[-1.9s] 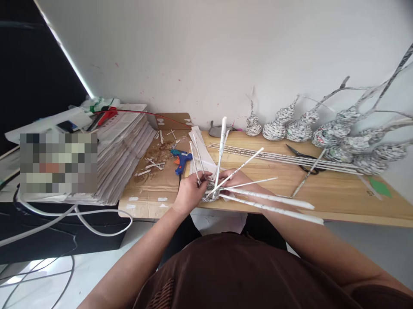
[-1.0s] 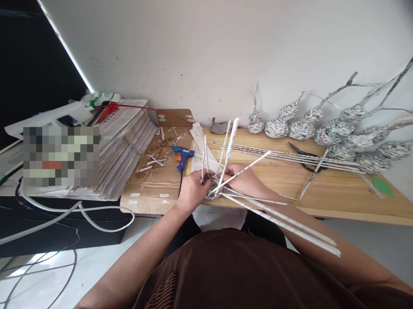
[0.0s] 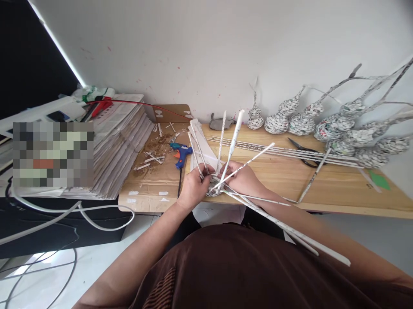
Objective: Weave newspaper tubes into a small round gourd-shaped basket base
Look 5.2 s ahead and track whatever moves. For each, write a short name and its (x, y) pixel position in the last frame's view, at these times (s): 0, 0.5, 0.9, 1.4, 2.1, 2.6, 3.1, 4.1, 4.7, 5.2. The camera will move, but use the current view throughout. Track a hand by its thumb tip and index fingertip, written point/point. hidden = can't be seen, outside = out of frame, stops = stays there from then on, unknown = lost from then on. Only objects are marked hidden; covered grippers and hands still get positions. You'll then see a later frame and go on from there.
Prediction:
right hand: (221, 177)/(219, 175) (224, 180)/(219, 179) (223, 179)/(218, 181) (222, 178)/(217, 180) (223, 179)/(219, 181) (223, 179)/(221, 182) (220, 177)/(218, 181) (219, 180)/(218, 183) (222, 183)/(219, 184) (223, 181)/(220, 180)

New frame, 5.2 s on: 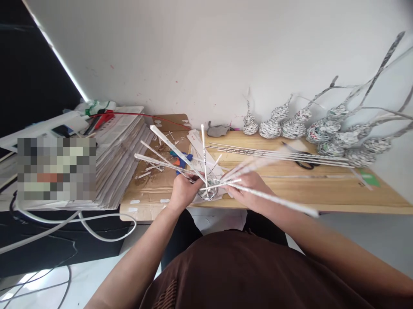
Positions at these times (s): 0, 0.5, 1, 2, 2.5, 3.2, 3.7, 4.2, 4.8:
partly woven newspaper basket with long spokes: (209, 189) (211, 193) (212, 193) (214, 193) (215, 195) (216, 198) (214, 201) stops
left hand: (205, 178)/(206, 176) (204, 184)/(206, 183) (207, 185)/(207, 183) (208, 185)/(211, 184) (209, 186)/(211, 186) (210, 188)/(214, 187) (209, 198)/(215, 184) (211, 198)/(213, 193) (210, 192)/(210, 188)
right hand: (222, 185)/(220, 185) (217, 183)/(216, 178) (212, 183)/(214, 179) (219, 180)/(218, 177) (217, 186)/(220, 182) (219, 190)/(217, 189) stops

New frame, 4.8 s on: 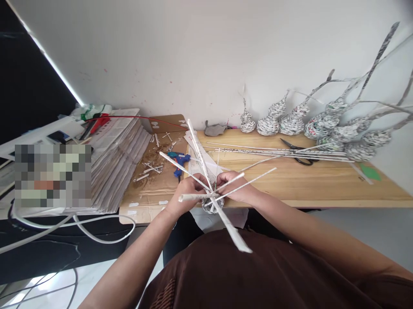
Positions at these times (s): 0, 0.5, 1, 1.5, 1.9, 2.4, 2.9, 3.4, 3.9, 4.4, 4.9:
left hand: (208, 192)/(208, 188) (208, 194)/(212, 192) (208, 190)/(207, 190) (210, 193)/(208, 191) (206, 192)/(207, 190) (212, 197)/(214, 189) (211, 198)/(215, 191) stops
right hand: (218, 192)/(217, 190) (218, 195)/(217, 192) (217, 202)/(214, 200) (232, 234)/(216, 211) (242, 183)/(231, 189) (215, 190)/(214, 187) (217, 188)/(220, 189) (220, 189)/(224, 193) (221, 193)/(222, 195) (223, 195)/(219, 192) (225, 196)/(222, 195)

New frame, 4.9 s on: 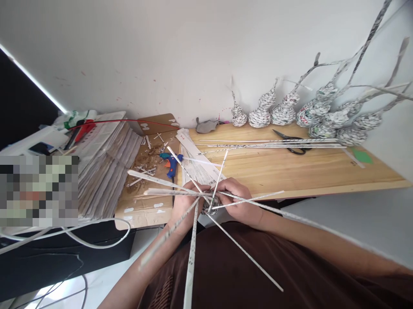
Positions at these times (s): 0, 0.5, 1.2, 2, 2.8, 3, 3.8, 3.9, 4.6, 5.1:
partly woven newspaper basket with long spokes: (210, 202) (212, 204) (213, 203) (215, 202) (216, 207) (215, 207) (211, 194) stops
left hand: (205, 191)/(211, 190) (208, 194)/(212, 192) (211, 195)/(215, 194) (211, 193)/(215, 189) (212, 193)/(216, 192) (212, 194)/(217, 193) (203, 185)/(207, 184) stops
right hand: (218, 193)/(215, 193) (216, 195)/(218, 192) (216, 183)/(219, 184) (219, 192)/(224, 193) (220, 195)/(216, 191) (221, 193)/(215, 193) (216, 188)/(215, 185) (216, 185)/(215, 185) stops

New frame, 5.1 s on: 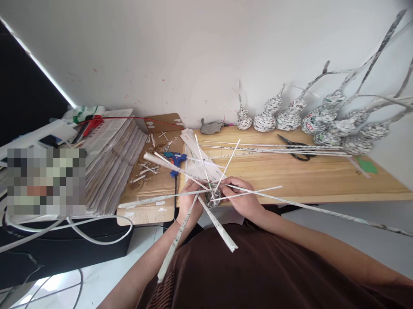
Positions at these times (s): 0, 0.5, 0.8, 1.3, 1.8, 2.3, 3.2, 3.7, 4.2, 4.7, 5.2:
partly woven newspaper basket with long spokes: (212, 195) (213, 197) (209, 192) (205, 187) (207, 188) (205, 198) (204, 195) (211, 194) stops
left hand: (205, 185)/(211, 184) (208, 188)/(212, 187) (203, 184)/(207, 180) (201, 181)/(201, 179) (203, 181)/(203, 179) (206, 191)/(209, 185) (205, 187)/(205, 192) (204, 185)/(208, 185) (205, 187)/(210, 185) stops
right hand: (220, 186)/(218, 186) (221, 182)/(219, 188) (217, 195)/(211, 186) (217, 194)/(214, 181) (219, 191)/(215, 182) (214, 211)/(199, 211) (204, 192)/(204, 192) (217, 181)/(218, 179) (220, 185)/(214, 179) (216, 186)/(216, 182) (216, 187)/(218, 188)

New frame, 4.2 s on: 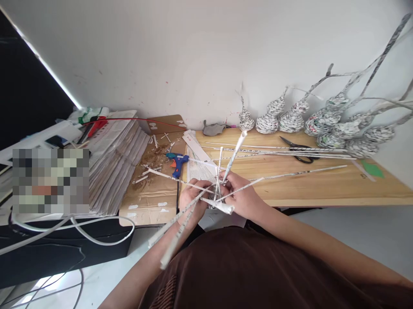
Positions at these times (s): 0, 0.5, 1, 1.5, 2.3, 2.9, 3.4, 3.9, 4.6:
partly woven newspaper basket with long spokes: (216, 194) (216, 195) (215, 197) (214, 199) (214, 200) (216, 204) (216, 208) (211, 206) (209, 205)
left hand: (208, 188)/(213, 187) (209, 190)/(215, 187) (210, 191)/(215, 187) (210, 193)/(214, 185) (212, 198)/(213, 189) (211, 192)/(215, 191) (212, 194)/(214, 194) (211, 194)/(210, 193) (205, 192)/(207, 192)
right hand: (222, 186)/(216, 181) (218, 187)/(218, 184) (219, 188)/(221, 190) (218, 192)/(221, 192) (221, 191)/(219, 190) (222, 194)/(219, 193) (218, 190)/(216, 193) (209, 188)/(213, 193) (207, 185)/(209, 189)

